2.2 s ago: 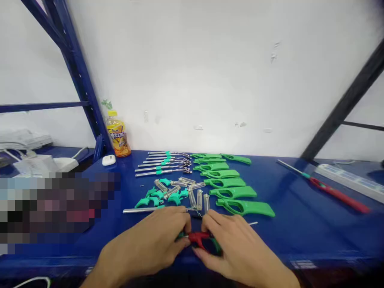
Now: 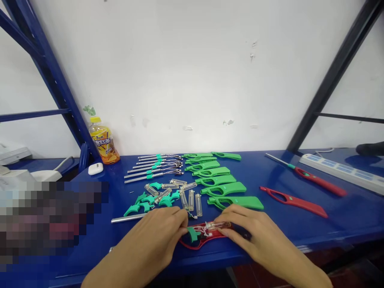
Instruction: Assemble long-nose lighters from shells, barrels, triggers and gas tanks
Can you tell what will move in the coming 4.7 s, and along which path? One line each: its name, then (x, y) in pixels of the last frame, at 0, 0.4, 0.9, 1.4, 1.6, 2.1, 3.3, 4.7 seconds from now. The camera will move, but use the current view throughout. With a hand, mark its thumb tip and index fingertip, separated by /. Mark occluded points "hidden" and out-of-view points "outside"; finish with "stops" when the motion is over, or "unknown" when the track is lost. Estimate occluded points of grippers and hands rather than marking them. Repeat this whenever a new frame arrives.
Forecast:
teal trigger: (193, 234) (173, 219) hidden hidden hidden hidden hidden hidden
metal barrel with teal collar and wires: hidden (157, 242) (146, 245) (133, 247) (133, 246) (128, 257) (137, 241) (134, 243)
dark-handled screwdriver: (241, 231) (247, 232) (249, 235) (242, 238) (241, 239) (238, 237) (239, 236) (241, 238)
left hand: (183, 225)/(183, 238) (166, 211)/(165, 224) (187, 231)/(194, 236) (197, 233)/(203, 239) (195, 233)/(197, 242) (192, 232)/(196, 237) (186, 225)/(201, 227) (198, 222)/(202, 227)
right hand: (223, 225)/(214, 227) (224, 230)/(222, 232) (230, 228)/(214, 202) (219, 230)/(208, 217) (219, 230)/(209, 230) (222, 230)/(212, 222) (219, 225)/(207, 217) (218, 226)/(212, 224)

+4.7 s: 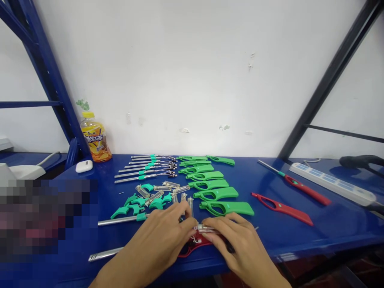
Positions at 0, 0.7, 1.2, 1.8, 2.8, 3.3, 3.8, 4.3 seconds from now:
red lighter shell base half: (199, 241) (198, 246) (198, 242) (196, 242) (195, 243) stops
clear gas tank: (207, 229) (206, 233) (207, 225) (207, 215) (207, 224) stops
metal barrel with teal collar and wires: (117, 251) (116, 254) (144, 246) (144, 246) (154, 234) (130, 209) (146, 177) hidden
left hand: (187, 229)/(192, 235) (187, 227)/(194, 242) (162, 212)/(163, 222) (164, 208)/(168, 211) (151, 235)/(170, 239) (143, 201)/(158, 198) (155, 162)/(164, 161) (158, 185)/(159, 177)
right hand: (207, 234)/(201, 232) (206, 235)/(198, 231) (213, 230)/(200, 218) (210, 228)/(210, 233) (200, 247)/(202, 238) (202, 247)/(201, 238) (202, 247)/(200, 235) (201, 247)/(200, 234)

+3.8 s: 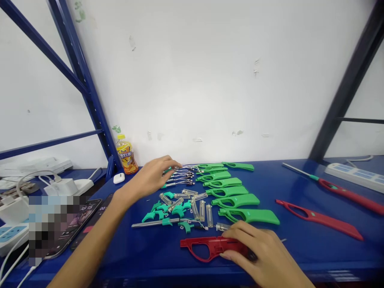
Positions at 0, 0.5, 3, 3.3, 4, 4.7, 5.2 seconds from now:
red lighter shell half with green switch: (321, 219) (321, 219) hidden hidden (218, 245) (219, 251) (218, 252)
red lighter shell base half: (215, 247) (214, 246) (212, 245) (212, 245) (218, 248) (218, 254) (218, 255)
metal barrel with teal collar and wires: (168, 184) hidden (163, 193) stops
dark-handled screwdriver: (252, 256) (251, 256) hidden hidden (263, 270) (270, 277) (267, 275)
left hand: (174, 171)/(182, 169) (178, 192)/(179, 184) (167, 211)/(178, 212) (175, 220)/(189, 217) (182, 243)/(193, 238) (182, 243)/(190, 249) (180, 244)/(185, 253)

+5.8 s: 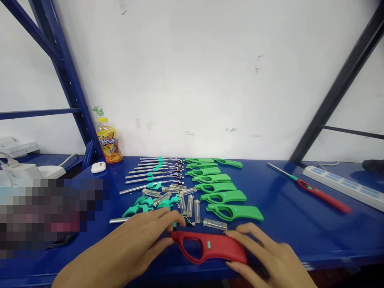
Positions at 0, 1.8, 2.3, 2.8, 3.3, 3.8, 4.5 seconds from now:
red lighter shell half with green switch: (212, 246) (245, 172) stops
red lighter shell base half: (212, 250) (244, 174) stops
assembled red long-nose lighter: (312, 190) hidden hidden (191, 252) (190, 255) (188, 247) (200, 246)
left hand: (169, 237)/(184, 229) (176, 244)/(191, 245) unknown

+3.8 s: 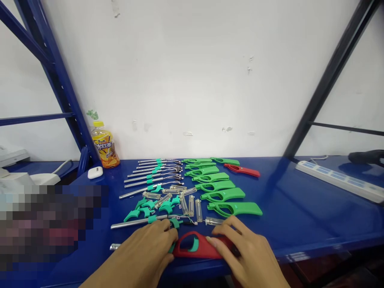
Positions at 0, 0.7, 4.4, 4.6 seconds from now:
assembled red long-nose lighter: (193, 246) (206, 243) (212, 244) (206, 246)
left hand: (163, 253)/(176, 247) (179, 254)/(184, 250) (177, 257)/(191, 243) (181, 264)/(197, 237)
right hand: (214, 236)/(211, 238) (218, 252)/(230, 241) unknown

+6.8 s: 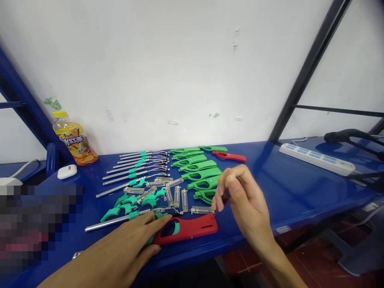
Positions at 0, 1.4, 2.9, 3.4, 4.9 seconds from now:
dark-handled screwdriver: (225, 197) (226, 196) (221, 188) (225, 193) (226, 200)
right hand: (229, 176)/(228, 190) (234, 182)/(223, 193) (226, 178)/(225, 174) (229, 179)/(233, 176) (225, 193)/(229, 184)

